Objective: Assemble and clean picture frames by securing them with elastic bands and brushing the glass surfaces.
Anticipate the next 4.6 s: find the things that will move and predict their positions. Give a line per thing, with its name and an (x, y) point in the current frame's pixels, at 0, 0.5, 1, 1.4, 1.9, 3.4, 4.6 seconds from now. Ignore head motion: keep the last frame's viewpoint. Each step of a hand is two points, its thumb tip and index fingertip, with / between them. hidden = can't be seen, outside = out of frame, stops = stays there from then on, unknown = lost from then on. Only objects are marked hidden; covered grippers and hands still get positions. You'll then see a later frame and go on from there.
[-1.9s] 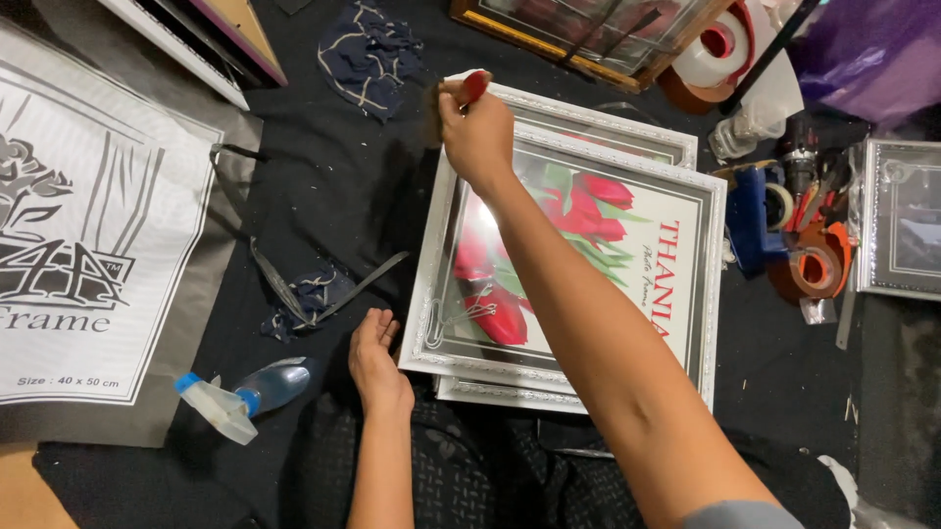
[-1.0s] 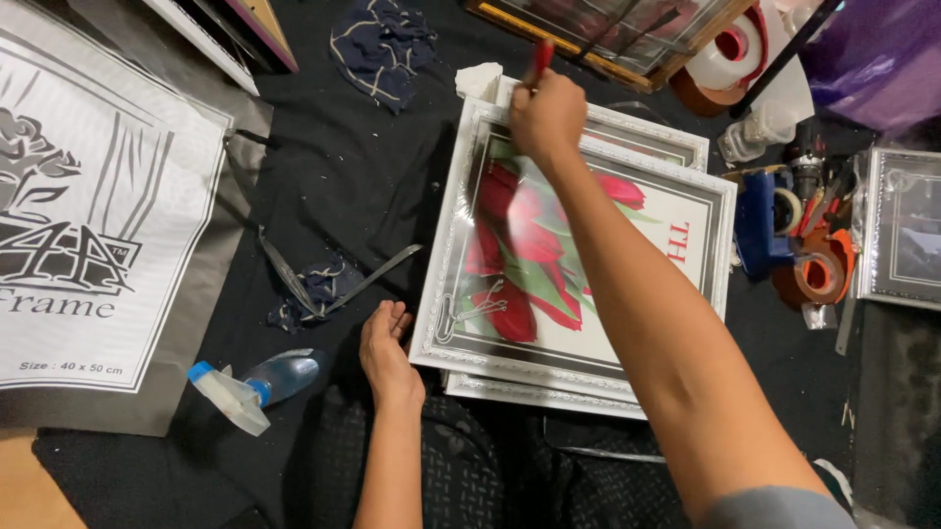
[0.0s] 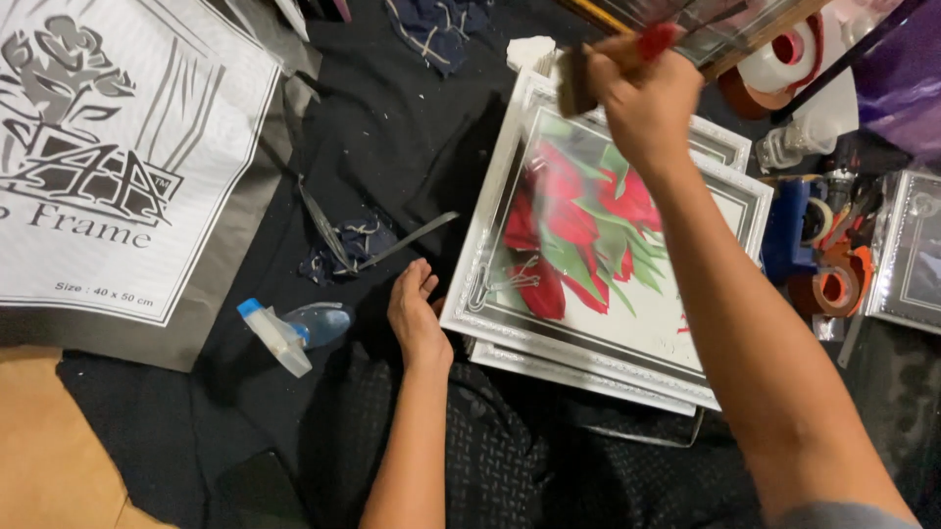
paintbrush with red-tipped handle: (610, 65) (675, 382) (551, 353) (653, 401) (619, 362) (473, 254) (769, 263)
left hand: (410, 270)/(422, 262) (385, 277)/(386, 264) (363, 316)/(374, 312) (403, 285)/(352, 274) (385, 296)/(364, 286) (413, 278)/(416, 268) (439, 274)/(439, 266)
right hand: (599, 68)/(591, 62) (660, 379)/(664, 367) (539, 354)/(538, 339) (638, 398)/(642, 387) (603, 362)/(604, 349) (474, 263)/(471, 243) (746, 252)/(749, 247)

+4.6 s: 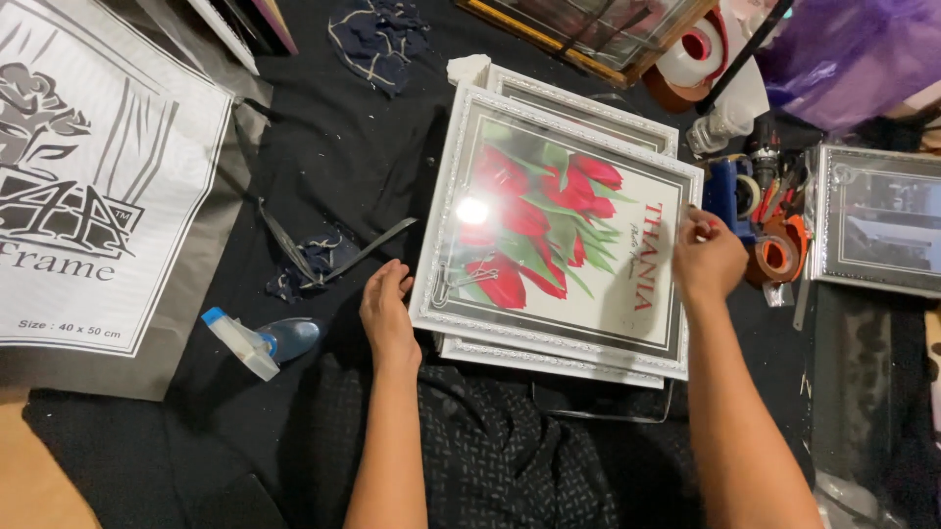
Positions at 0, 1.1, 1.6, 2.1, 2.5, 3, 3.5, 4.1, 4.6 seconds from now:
paintbrush with red-tipped handle: (700, 228) (669, 143) (574, 63) (509, 58) (734, 155) (478, 66) (599, 98) (666, 276) (493, 326)
left hand: (396, 267)/(397, 262) (384, 262)/(393, 263) (382, 266)/(394, 265) (384, 268)/(392, 265) (396, 271)/(399, 265) (384, 270)/(389, 266) (389, 271)/(398, 264) (389, 273)/(398, 267) (361, 274)/(367, 268)
right hand: (678, 221)/(681, 216) (656, 148)/(660, 159) (569, 78)/(566, 96) (508, 53)/(497, 55) (730, 153)/(727, 166) (490, 53)/(487, 75) (594, 112)/(596, 119) (656, 267)/(656, 262) (488, 326)/(486, 312)

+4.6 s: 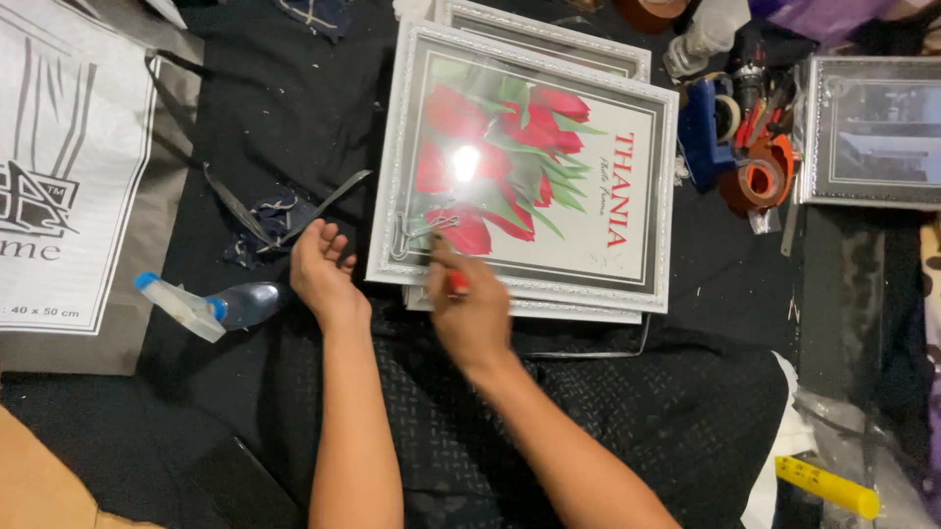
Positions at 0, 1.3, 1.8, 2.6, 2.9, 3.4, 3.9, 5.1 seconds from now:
paintbrush with red-tipped handle: (448, 267) (697, 258) (434, 193) (401, 93) (686, 82) outside (391, 73) outside
left hand: (312, 227)/(320, 222) (307, 228)/(276, 216) (331, 233)/(307, 212) (359, 228)/(344, 211) (348, 225)/(355, 215) (315, 228)/(320, 218) (296, 237)/(289, 233) (311, 232)/(318, 229)
right hand: (444, 268)/(440, 254) (681, 257)/(686, 251) (432, 194)/(427, 179) (400, 89)/(397, 92) (666, 76)/(675, 89) outside/(392, 15) (388, 61)/(387, 78) outside

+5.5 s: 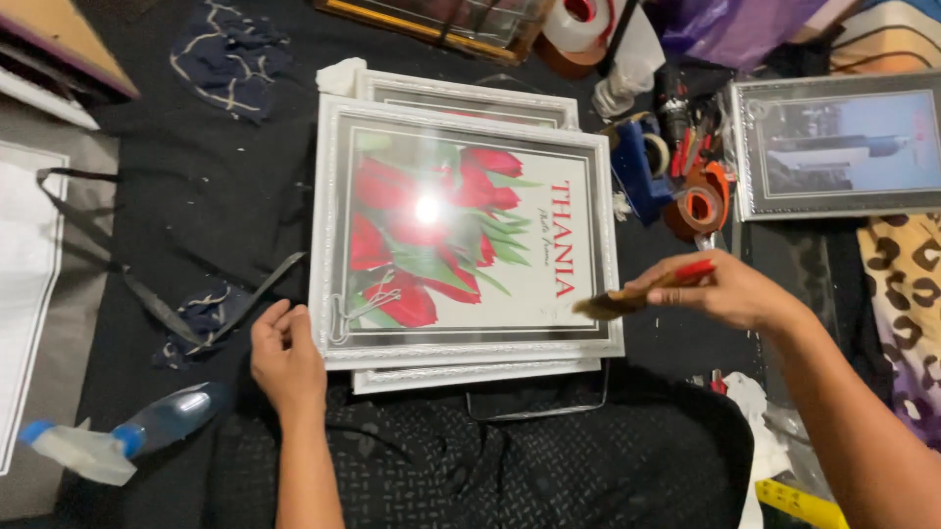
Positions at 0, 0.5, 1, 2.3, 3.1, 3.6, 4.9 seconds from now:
paintbrush with red-tipped handle: (641, 292) (632, 151) (645, 217) (611, 334) (615, 232) (323, 210) (347, 290)
left hand: (296, 313)/(284, 305) (280, 309)/(272, 311) (286, 313)/(278, 309) (242, 338)/(228, 330) (306, 307)/(289, 306) (301, 307)/(298, 309) (249, 313)/(269, 303)
right hand: (644, 298)/(624, 290) (639, 153)/(629, 147) (641, 228)/(637, 212) (589, 335)/(591, 326) (600, 236)/(600, 226) (328, 217)/(323, 204) (350, 285)/(341, 281)

